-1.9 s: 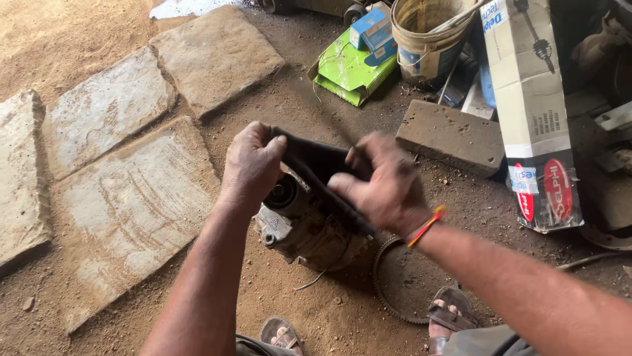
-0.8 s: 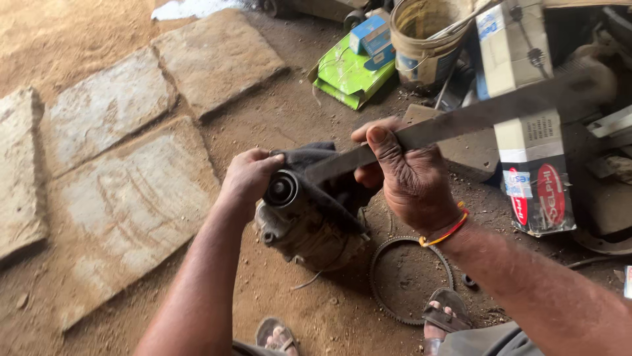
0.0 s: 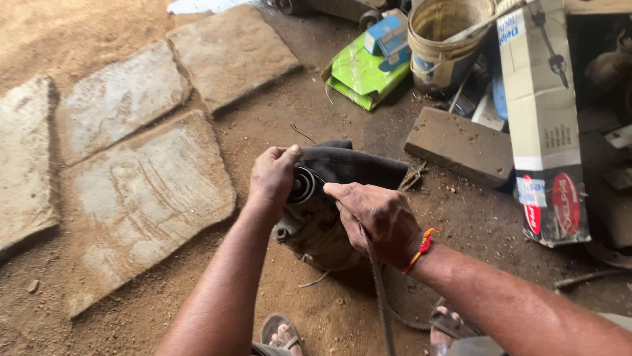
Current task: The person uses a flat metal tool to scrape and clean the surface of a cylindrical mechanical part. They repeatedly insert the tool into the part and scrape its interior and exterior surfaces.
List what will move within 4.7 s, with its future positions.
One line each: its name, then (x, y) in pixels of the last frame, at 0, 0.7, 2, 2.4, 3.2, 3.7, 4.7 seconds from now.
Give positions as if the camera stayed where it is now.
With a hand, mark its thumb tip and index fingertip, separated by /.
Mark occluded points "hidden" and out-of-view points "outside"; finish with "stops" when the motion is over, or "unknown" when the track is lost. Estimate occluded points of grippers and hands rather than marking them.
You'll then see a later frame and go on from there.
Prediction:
flat metal hacksaw blade: (375, 267) (359, 263) (396, 295) (565, 138) (430, 221) (373, 277) (376, 243)
black rubber sheet: (346, 166) (349, 165) (357, 191) (385, 217) (284, 248) (287, 255) (286, 271)
left hand: (293, 148)/(295, 159) (300, 154)/(301, 164) (318, 161)/(313, 162) (405, 251)/(397, 244) (314, 220)/(277, 173) (317, 219)/(288, 188) (322, 239)/(293, 201)
right hand: (343, 205)/(330, 185) (334, 190)/(321, 172) (369, 240)/(355, 222) (463, 198)/(438, 195) (354, 192)/(345, 177) (338, 210)/(326, 188) (341, 203)/(329, 188)

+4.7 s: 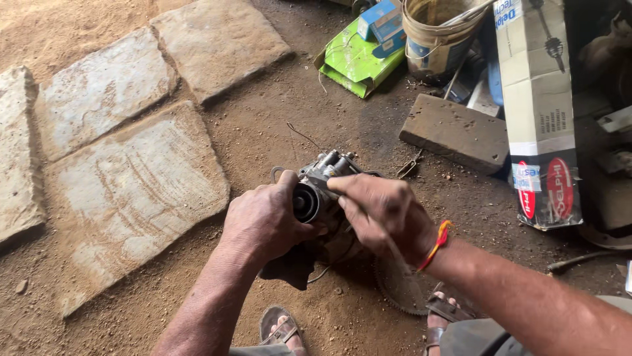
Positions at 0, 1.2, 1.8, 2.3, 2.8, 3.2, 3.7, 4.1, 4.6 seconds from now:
flat metal hacksaw blade: (383, 237) (377, 264) (404, 229) (372, 273) (368, 259) (382, 246) (383, 246) (378, 261) (378, 273)
right hand: (345, 197)/(333, 181) (341, 202)/(329, 188) (346, 187)/(333, 176) (334, 196)/(320, 175) (330, 189)/(321, 172) (326, 192)/(317, 182) (326, 191)/(317, 178) (320, 194)/(312, 179) (345, 204)/(328, 189)

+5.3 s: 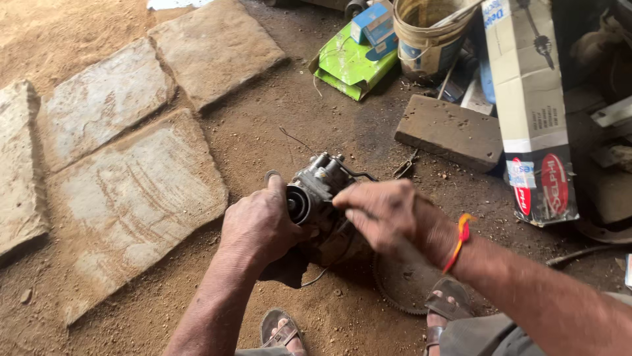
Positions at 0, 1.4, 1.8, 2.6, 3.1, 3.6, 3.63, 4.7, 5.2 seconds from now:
flat metal hacksaw blade: (403, 249) (382, 263) (405, 225) (356, 276) (466, 205) (466, 132) (462, 133) (454, 161) (454, 141)
left hand: (313, 233)/(278, 198) (308, 214)/(275, 182) (306, 212)/(275, 184) (310, 211)/(274, 183) (287, 236)/(263, 197) (292, 227)/(265, 203) (292, 227)/(265, 204) (296, 222)/(269, 195) (307, 214)/(262, 176)
right hand: (348, 212)/(336, 203) (334, 200)/(327, 188) (334, 191)/(323, 179) (329, 201)/(313, 187) (365, 171)/(358, 148) (410, 141)/(394, 142) (410, 141)/(393, 143) (380, 185)/(368, 182) (361, 166)/(350, 157)

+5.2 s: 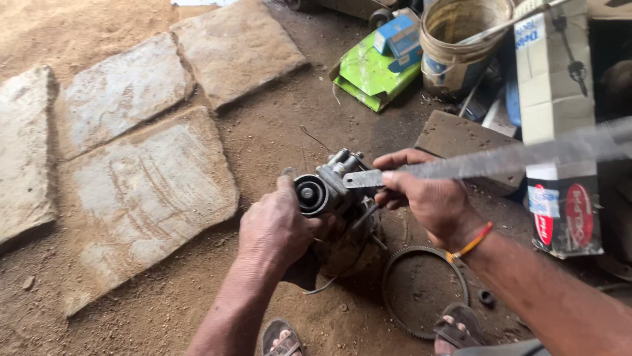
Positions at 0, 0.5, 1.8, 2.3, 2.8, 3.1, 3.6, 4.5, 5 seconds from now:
flat metal hacksaw blade: (489, 161) (486, 208) (483, 220) (473, 223) (402, 277) (375, 272) (363, 275) (354, 264) (392, 262)
left hand: (328, 220)/(286, 176) (325, 221)/(290, 179) (328, 219)/(296, 172) (327, 217)/(297, 178) (330, 218)/(300, 183) (330, 217)/(300, 183) (326, 215)/(297, 181) (326, 219)/(299, 180) (327, 218)/(299, 175)
right hand: (389, 176)/(378, 166) (372, 206)/(370, 197) (363, 207)/(365, 196) (361, 204)/(365, 194) (355, 225)/(357, 215) (348, 222)/(357, 218) (343, 215)/(354, 217) (343, 190)/(342, 181) (349, 208)/(350, 193)

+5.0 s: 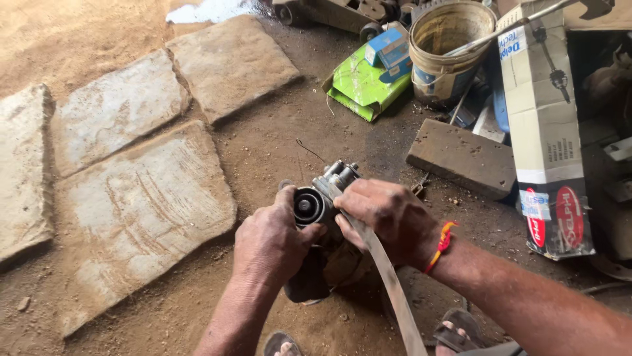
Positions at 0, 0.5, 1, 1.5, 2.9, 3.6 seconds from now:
flat metal hacksaw blade: (387, 272) (362, 268) (362, 269) (371, 265) (401, 219) (411, 202)
right hand: (342, 220)/(342, 205) (341, 221)/(343, 213) (341, 217)/(332, 204) (335, 206)/(323, 192) (323, 187)/(315, 175) (333, 183)/(320, 173)

